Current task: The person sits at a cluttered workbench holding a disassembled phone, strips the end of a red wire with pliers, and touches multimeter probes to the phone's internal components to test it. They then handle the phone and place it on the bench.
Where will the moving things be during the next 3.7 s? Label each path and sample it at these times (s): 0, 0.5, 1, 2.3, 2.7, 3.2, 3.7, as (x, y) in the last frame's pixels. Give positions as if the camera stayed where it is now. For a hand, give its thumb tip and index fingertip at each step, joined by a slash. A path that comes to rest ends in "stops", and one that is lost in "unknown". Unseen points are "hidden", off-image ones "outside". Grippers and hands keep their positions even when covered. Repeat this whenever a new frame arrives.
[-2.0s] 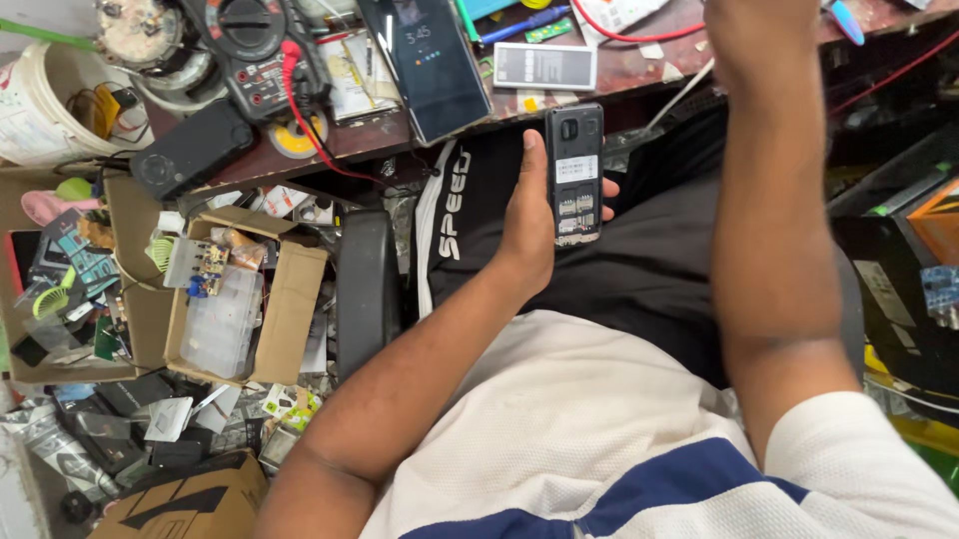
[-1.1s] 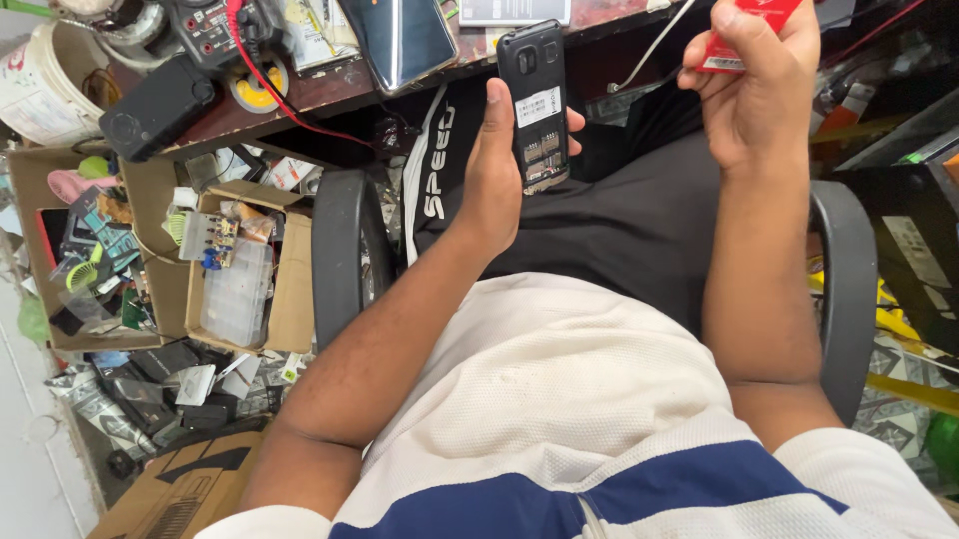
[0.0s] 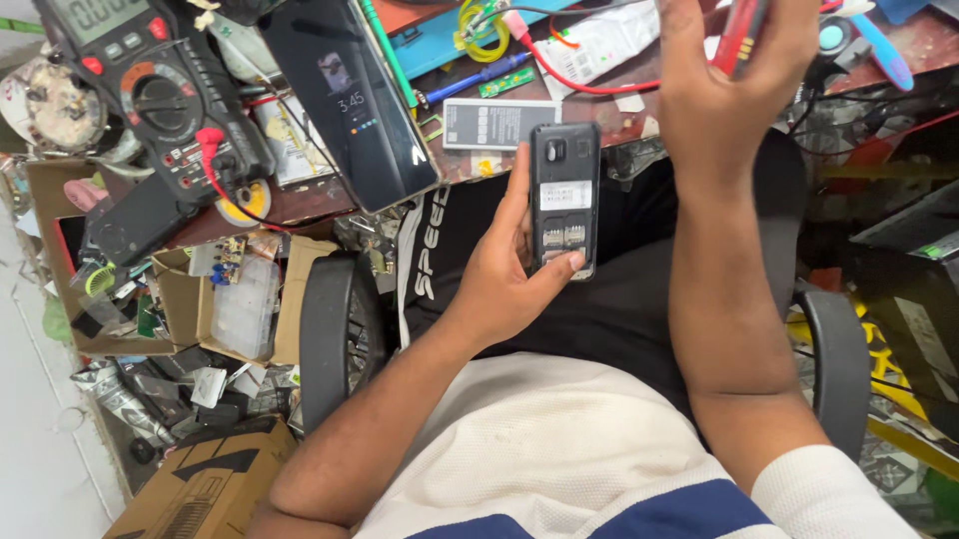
black phone with open back: (565, 199) (626, 93) (660, 82) (666, 70) stops
red phone battery: (740, 36) (898, 31) (885, 79) (702, 159) (808, 87) (760, 113) (701, 106)
red wire with taped joint: hidden hidden outside (635, 116) (618, 40) (621, 47) (611, 58)
left hand: (577, 257)/(521, 140) (607, 162)/(598, 53) (616, 119)/(635, 53) (604, 136)/(619, 100) (602, 93)/(606, 87) (610, 89)/(603, 74) (612, 93)/(601, 99)
right hand: (686, 5)/outside outside (795, 26)/(869, 40) (678, 125)/(682, 122) (737, 78)/(771, 30) (786, 136)/(742, 35) (712, 111)/(722, 22)

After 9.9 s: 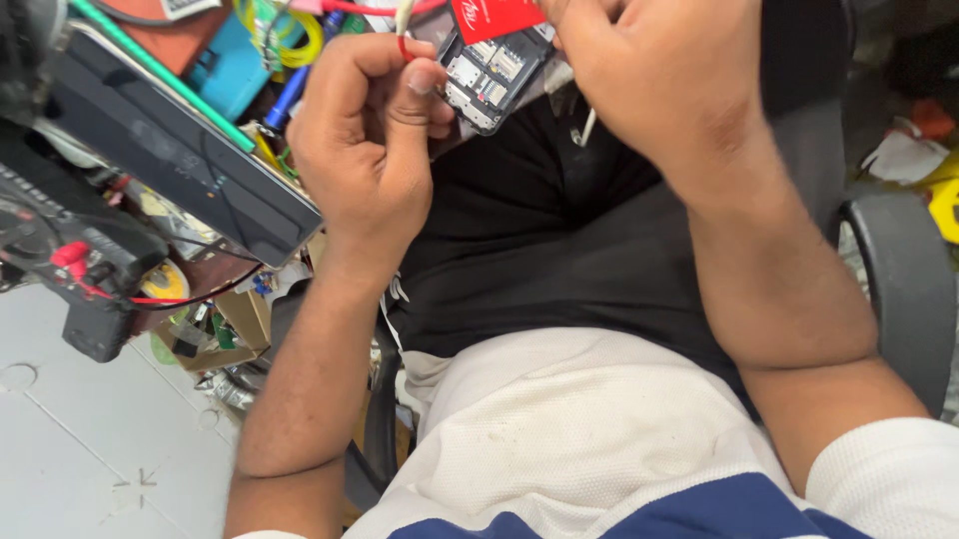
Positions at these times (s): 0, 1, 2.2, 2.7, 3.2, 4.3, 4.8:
red phone battery: hidden (545, 218) (582, 192) (560, 205) (552, 241) outside outside
red wire with taped joint: (405, 18) (519, 84) (524, 48) (510, 63) (387, 114) (421, 77) (306, 61)
left hand: (429, 61)/(424, 66) (405, 170)/(374, 137) (446, 167)/(490, 191) (441, 184)/(427, 181) (366, 166)/(371, 180) (408, 115)/(397, 90) (293, 97)/(303, 72)

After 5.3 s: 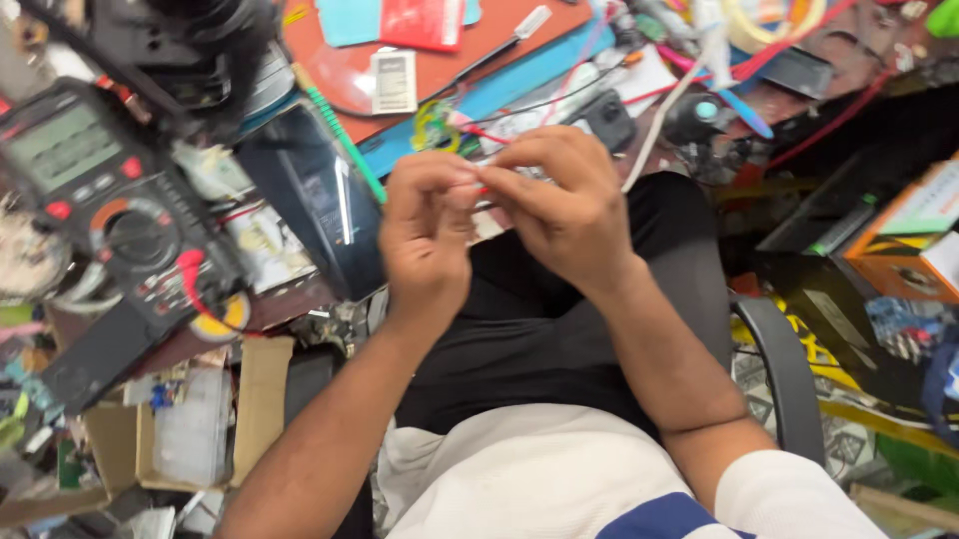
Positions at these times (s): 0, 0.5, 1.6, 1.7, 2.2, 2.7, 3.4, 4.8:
red wire with taped joint: (487, 162) (473, 172) (519, 163) (497, 170) (492, 173) (493, 160) (502, 156) (512, 133)
left hand: (467, 188)/(464, 184) (509, 231)/(499, 220) (503, 202)/(503, 196) (503, 201)/(504, 195) (493, 203)/(489, 195) (503, 199)/(504, 192) (525, 209)/(545, 189) (532, 197)/(543, 188)
right hand: (494, 201)/(492, 175) (741, 76)/(741, 62) (575, 189)/(585, 165) (644, 265)/(661, 239) (836, 481)/(854, 483) (722, 207)/(732, 199) (560, 219)/(582, 219) (566, 205)/(569, 200)

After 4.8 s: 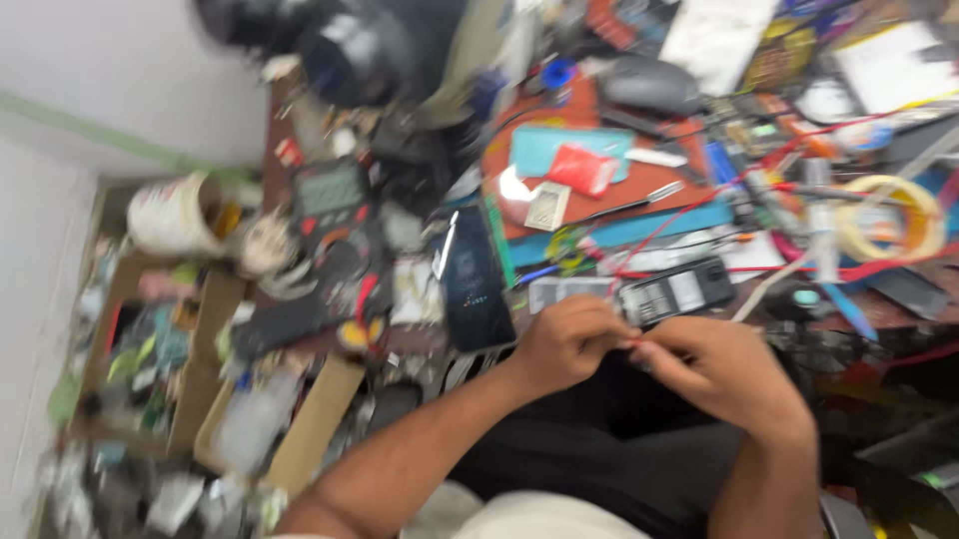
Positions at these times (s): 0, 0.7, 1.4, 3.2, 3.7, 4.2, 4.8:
red wire with taped joint: (616, 281) (625, 276) (616, 278) (588, 261) (593, 313) (619, 307) (620, 320)
blue-handled cutting pliers: hidden hidden hidden hidden (497, 452) outside (634, 523)
left hand: (619, 337)/(630, 334) (629, 338)/(635, 327) (631, 336)/(631, 324) (589, 354)/(600, 311) (607, 365)/(624, 329) (609, 351)/(638, 338) (650, 361)/(655, 354)
right hand: (646, 354)/(650, 351) (661, 336)/(681, 343) (666, 335)/(672, 325) unknown

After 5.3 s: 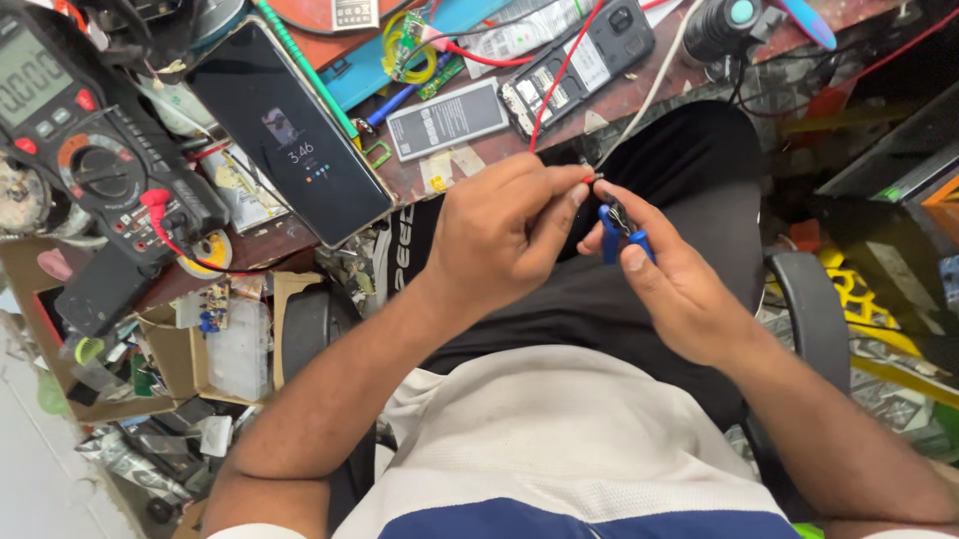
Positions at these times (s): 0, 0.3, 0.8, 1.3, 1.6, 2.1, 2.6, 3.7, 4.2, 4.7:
red wire with taped joint: (535, 141) (550, 180) (560, 193) (558, 198) (553, 188) (576, 173) (577, 188) (585, 161) (650, 133) (654, 121)
blue-handled cutting pliers: (622, 232) (626, 247) (624, 256) (599, 274) (591, 260) (612, 262) (614, 265) (664, 261) (723, 272) (719, 243)
left hand: (575, 194)/(580, 172) (594, 228)/(599, 200) (600, 241)/(602, 218) (591, 252)/(602, 216) (575, 253)/(599, 210) (603, 225)/(621, 148) (605, 233)/(627, 159) (653, 231)/(657, 203) (742, 319)/(716, 256) (738, 225)/(694, 219)
right hand: (626, 255)/(605, 191) (613, 268)/(612, 194) (615, 279)/(619, 208) (615, 277)/(573, 248) (609, 254)/(582, 225) (601, 281)/(613, 218) (602, 281)/(614, 213) (645, 261)/(683, 193) (680, 280)/(742, 200) (687, 251)/(702, 181)

